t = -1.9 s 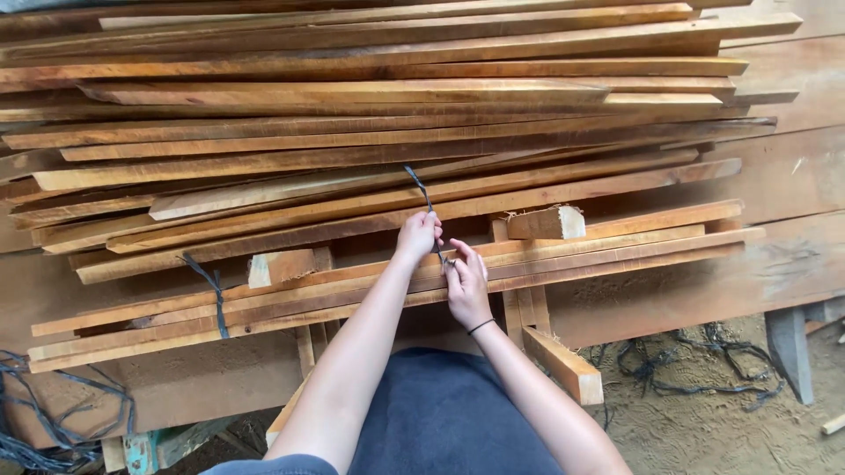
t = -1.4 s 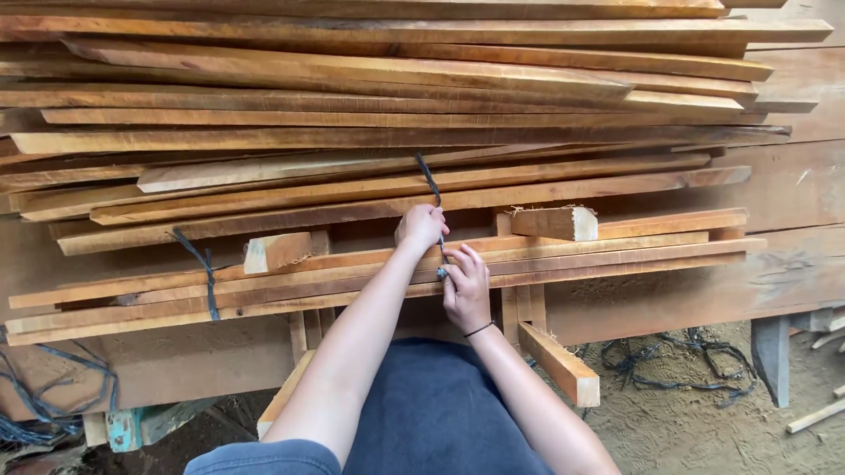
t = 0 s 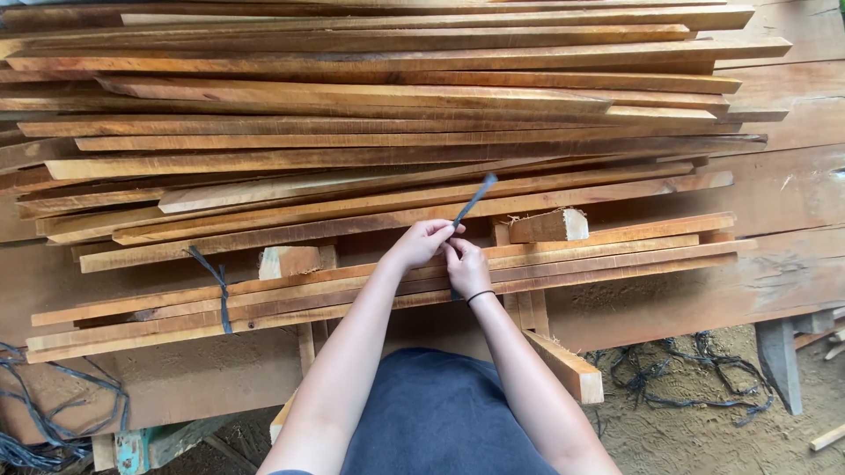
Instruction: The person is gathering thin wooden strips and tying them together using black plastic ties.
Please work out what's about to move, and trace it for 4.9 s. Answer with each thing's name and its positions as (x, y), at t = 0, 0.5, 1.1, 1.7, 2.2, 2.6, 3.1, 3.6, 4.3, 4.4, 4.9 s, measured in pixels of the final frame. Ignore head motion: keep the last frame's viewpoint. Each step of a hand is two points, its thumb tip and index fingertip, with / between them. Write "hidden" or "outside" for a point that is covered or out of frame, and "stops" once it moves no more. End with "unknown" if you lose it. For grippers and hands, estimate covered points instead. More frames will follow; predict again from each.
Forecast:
tied bundle of wooden strips: (396, 285) (396, 285) (396, 285) (396, 285) (396, 285) (396, 285) (396, 285) (396, 285) (397, 304) (395, 310) (391, 343)
black plastic tie: (449, 237) (449, 240) (451, 248) (448, 250) (444, 255) (441, 253) (448, 257) (446, 262) (443, 284) (445, 289) (436, 321)
left hand: (452, 233)/(460, 233) (436, 244)/(442, 241) (444, 249)/(445, 246) (442, 252)/(444, 248) (442, 246)/(443, 244) (440, 248)/(441, 248) (442, 237)/(440, 240) (424, 226)/(421, 236) (378, 253)/(366, 267) (375, 256)/(367, 267) (376, 290)/(367, 290)
right hand: (445, 247)/(441, 245) (449, 244)/(441, 242) (454, 252)/(465, 247) (450, 254)/(448, 251) (445, 262)/(444, 259) (447, 256)/(440, 246) (449, 274)/(443, 271) (455, 261)/(446, 262) (405, 258)/(434, 273) (406, 259)/(433, 272) (420, 295)/(432, 280)

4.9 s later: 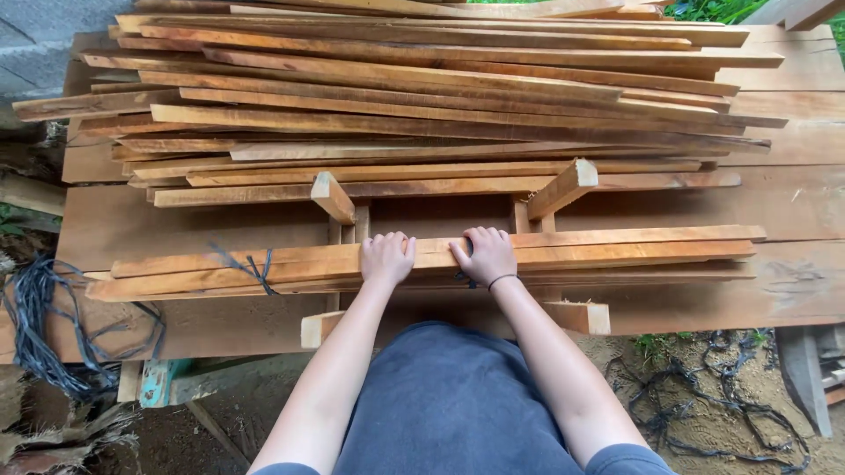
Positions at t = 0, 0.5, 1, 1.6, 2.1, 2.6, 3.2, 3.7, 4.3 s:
tied bundle of wooden strips: (429, 260) (428, 267) (431, 272) (430, 275) (422, 284) (419, 255) (412, 237) (423, 234) (441, 236)
black plastic tie: (466, 277) (465, 283) (462, 288) (469, 290) (475, 293) (469, 281) (469, 270) (470, 260) (469, 245)
left hand: (412, 242)/(403, 246) (400, 292)/(407, 241) (392, 269)/(405, 246) (392, 288)/(409, 248) (397, 285)/(410, 312) (358, 247)/(384, 257) (376, 222)/(391, 249) (430, 217)/(425, 238) (404, 217)/(395, 229)
right hand: (454, 247)/(465, 237) (469, 289)/(464, 240) (471, 288)/(465, 243) (451, 284)/(462, 251) (418, 259)/(452, 268) (427, 282)/(441, 240) (431, 264)/(429, 212) (443, 215)/(447, 209) (449, 202)/(476, 226)

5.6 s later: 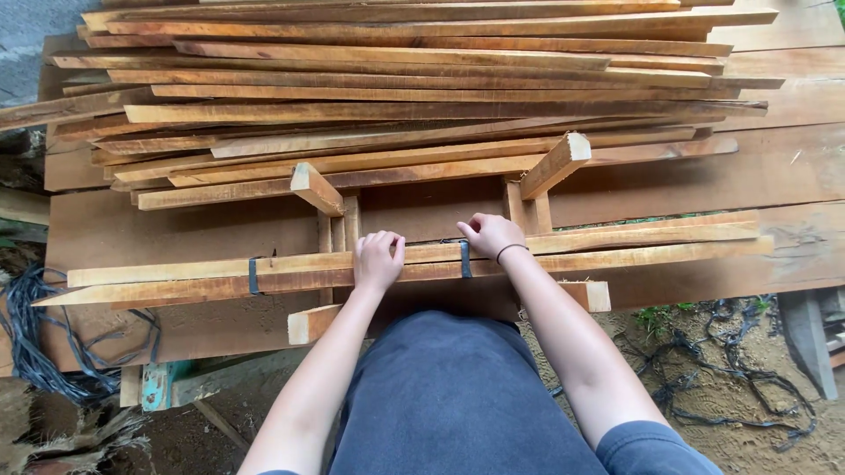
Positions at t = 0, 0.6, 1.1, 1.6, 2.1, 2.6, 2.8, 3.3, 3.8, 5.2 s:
tied bundle of wooden strips: (416, 263) (409, 265) (404, 230) (404, 225) (409, 227) (410, 225) (406, 217) (398, 223) (397, 224) (721, 210)
black plastic tie: (465, 260) (464, 264) (479, 202) (477, 195) (478, 194) (478, 194) (480, 185) (458, 209) (448, 208) outside
left hand: (402, 241)/(399, 246) (368, 251)/(388, 282) (377, 227)/(382, 249) (377, 203)/(393, 231) (381, 212)/(395, 242) (380, 213)/(394, 244) (382, 207)/(395, 237) (325, 252)/(363, 247) (311, 234)/(343, 228) (548, 228)/(554, 219)
right hand: (461, 227)/(472, 234) (409, 245)/(441, 251) (411, 256)/(425, 208) (418, 251)/(424, 199) (421, 250)/(422, 199) (419, 248)/(422, 197) (420, 242)/(423, 190) (445, 183)/(466, 200) (423, 198)/(449, 212) outside/(826, 296)

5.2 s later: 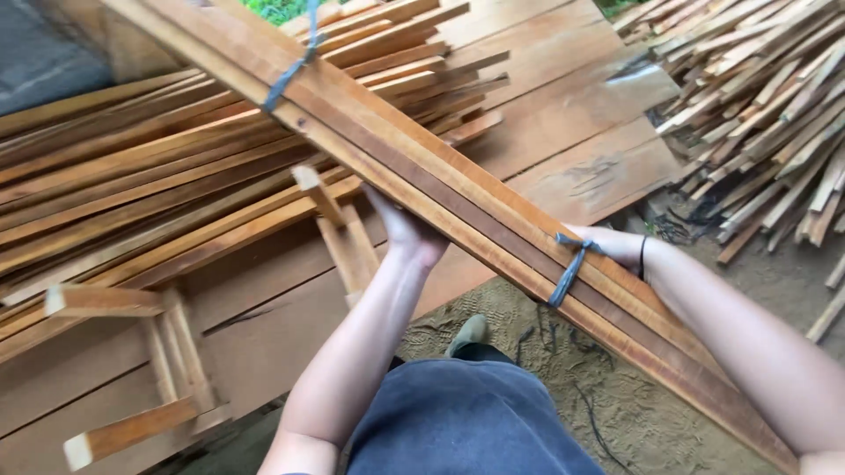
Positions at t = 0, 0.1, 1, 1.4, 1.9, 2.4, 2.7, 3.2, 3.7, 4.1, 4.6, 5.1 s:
tied bundle of wooden strips: (429, 187) (466, 185) (557, 134) (552, 78) (556, 54) (560, 53) (560, 56) stops
black plastic tie: (576, 257) (599, 263) (626, 231) (594, 159) (594, 131) (589, 113) (586, 114) (588, 118) (579, 94) stops
left hand: (316, 256)/(342, 240) (340, 242)/(364, 229) (539, 79)/(549, 85) (550, 24)/(551, 40) outside/(552, 22) (567, 20)/(531, 9) (572, 16)/(540, 2) (573, 39)/(539, 19) (560, 53)/(537, 17) (465, 41)/outside (130, 173)/(86, 161) (87, 260)/(97, 251)
right hand: (570, 237)/(552, 228) (595, 252)/(578, 243) (645, 180)/(627, 206) (628, 132)/(618, 140) (621, 104)/(618, 112) (597, 102)/(632, 77) (595, 118)/(630, 78) (594, 119)/(630, 83) (603, 119)/(642, 79) (555, 131)/(589, 82) (286, 185)/(289, 143) (251, 156)/(266, 152)

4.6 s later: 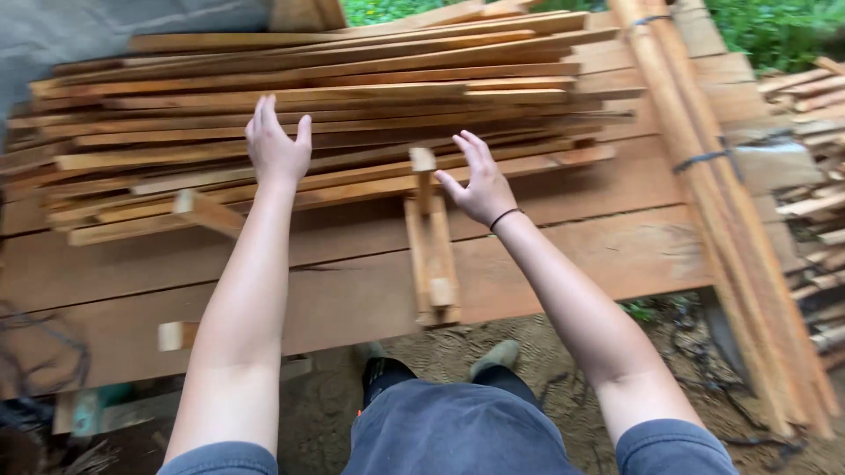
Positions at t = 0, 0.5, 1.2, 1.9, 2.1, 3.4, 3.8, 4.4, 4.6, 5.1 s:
thin orange-brown wooden strip: (357, 191) (357, 191) (357, 191) (347, 188) (321, 170) (367, 239) (371, 238) (371, 244) (372, 245) (372, 258)
left hand: (303, 122)/(272, 101) (221, 186)/(230, 180) (280, 187)/(271, 180) (264, 180)/(269, 189) (228, 157)/(233, 165) (298, 230)/(298, 238) (305, 228)/(324, 252) (319, 254)/(316, 242) (314, 259)/(310, 244) (305, 270)/(305, 264)
right hand: (440, 176)/(455, 138) (400, 138)/(413, 139) (343, 181)/(353, 181) (374, 171)/(386, 183) (373, 163)/(378, 168) (383, 213)/(389, 222) (381, 217)/(385, 244) (382, 249)/(388, 237) (382, 251)/(389, 231) (389, 263)/(390, 242)

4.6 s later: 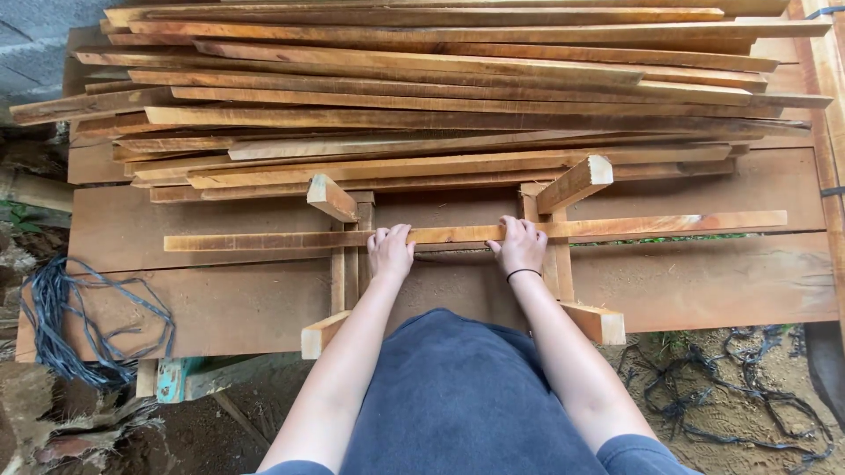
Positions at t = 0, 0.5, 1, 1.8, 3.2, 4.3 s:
thin orange-brown wooden strip: (469, 234) (470, 250) (473, 251) (466, 264) (464, 291) (464, 295)
left hand: (413, 245)/(409, 228) (406, 257)/(407, 252) (414, 270)/(411, 250) (412, 272)/(407, 258) (420, 304)/(411, 285) (429, 265)/(420, 262)
right hand: (489, 245)/(502, 226) (493, 259)/(501, 237) (478, 258)/(496, 242) (483, 276)/(494, 255) (472, 301)/(484, 284) (474, 238)/(473, 235)

